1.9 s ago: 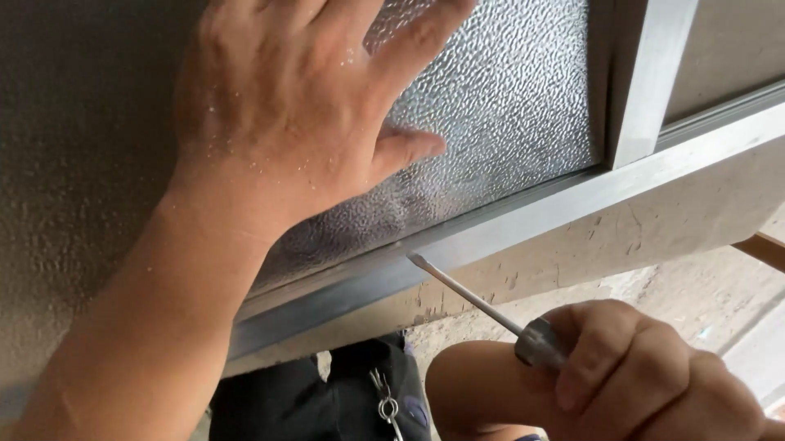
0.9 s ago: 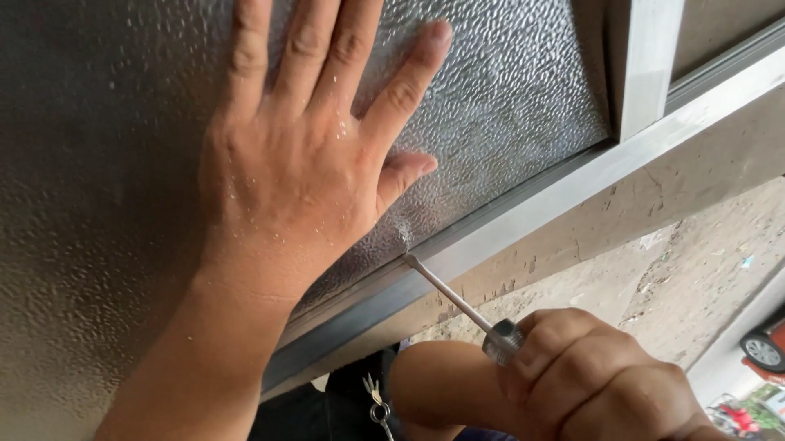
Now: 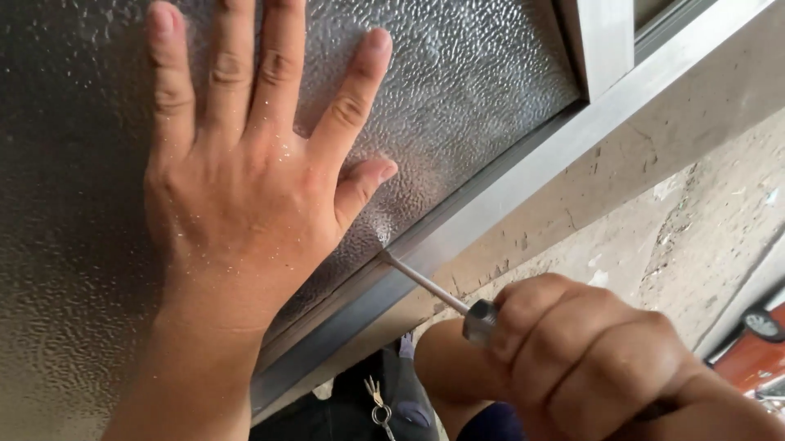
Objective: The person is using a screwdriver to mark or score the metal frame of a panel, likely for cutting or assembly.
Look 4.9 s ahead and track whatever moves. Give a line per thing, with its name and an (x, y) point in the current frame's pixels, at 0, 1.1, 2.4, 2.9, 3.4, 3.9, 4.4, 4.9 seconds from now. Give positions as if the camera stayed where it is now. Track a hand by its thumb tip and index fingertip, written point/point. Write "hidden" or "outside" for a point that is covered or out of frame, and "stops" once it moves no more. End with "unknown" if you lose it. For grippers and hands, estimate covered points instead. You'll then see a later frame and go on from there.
flathead screwdriver: (478, 320) (530, 294) (463, 345) (495, 326) (502, 348) (460, 355) (432, 363) (447, 363)
left hand: (407, 161)/(391, 27) (410, 167)/(407, 35) (401, 174)/(396, 41) (400, 173)/(394, 36) (398, 172)/(392, 28) (399, 175)/(391, 32) stops
right hand: outside (674, 418)/(697, 429) (536, 428)/outside outside outside outside (490, 427)/outside outside

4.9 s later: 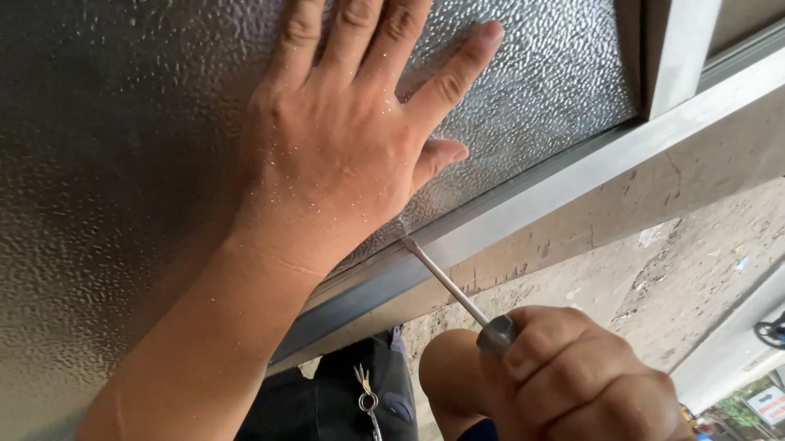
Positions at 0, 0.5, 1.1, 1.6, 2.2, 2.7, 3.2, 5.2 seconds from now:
flathead screwdriver: (493, 332) (479, 341) (703, 302) (690, 256) (647, 248) outside outside (775, 168)
left hand: (468, 152)/(503, 16) (468, 152)/(505, 21) (491, 183)/(545, 83) (486, 172)/(538, 92) (495, 171)/(548, 97) (494, 176)/(558, 111) (550, 267)/(591, 140) (545, 214)/(603, 134)
right hand: outside outside outside outside outside/(709, 384) outside outside outside

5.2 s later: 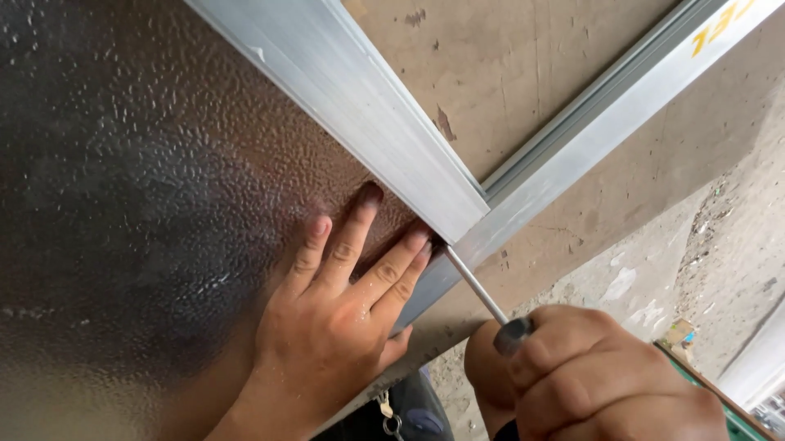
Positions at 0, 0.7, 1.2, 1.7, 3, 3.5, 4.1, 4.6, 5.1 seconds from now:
flathead screwdriver: (510, 332) (570, 368) (536, 374) (516, 348) outside outside (457, 420) outside outside
left hand: (407, 322)/(425, 249) (429, 331)/(420, 248) (426, 331)/(414, 260) (425, 325)/(414, 259) (426, 319)/(418, 266) (427, 307)/(400, 283) (161, 429)/outside (177, 402)/outside (181, 394)/(0, 380)
right hand: outside (624, 424)/outside outside outside outside outside outside outside outside

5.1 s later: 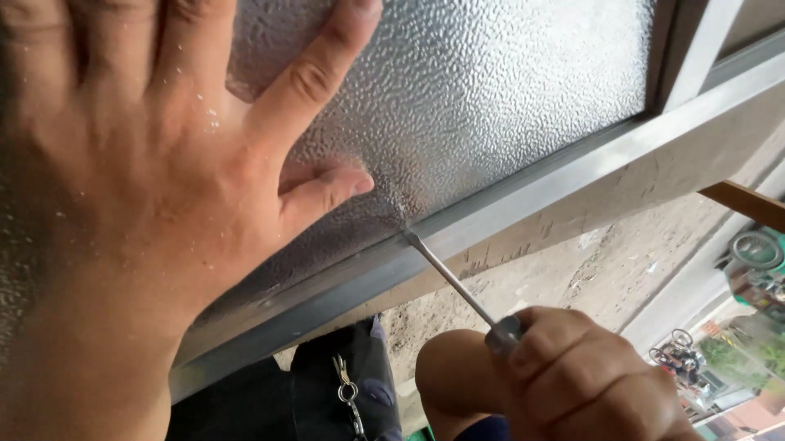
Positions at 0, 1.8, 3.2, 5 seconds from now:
flathead screwdriver: (503, 334) (380, 412) (350, 414) (347, 409)
left hand: (389, 164)/outside (401, 175)/outside (418, 162)/outside (414, 159)/outside
right hand: outside outside (354, 434)/outside (358, 419)/outside

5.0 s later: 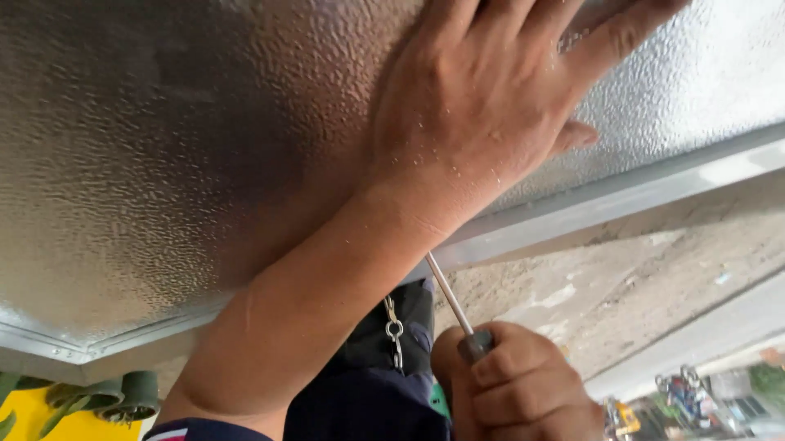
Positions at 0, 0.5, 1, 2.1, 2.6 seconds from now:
flathead screwdriver: (475, 342) (501, 347) outside (499, 420) (499, 387)
aluminum door frame with textured panel: (343, 141) (343, 141) (343, 141) outside outside
left hand: (587, 138)/outside (587, 141)/outside (599, 162)/outside (312, 325)/(307, 320) (400, 300)/(402, 297)
right hand: (480, 352)/(518, 391) (522, 369)/(559, 389) outside (474, 423)/(493, 419) (479, 393)/(491, 391)

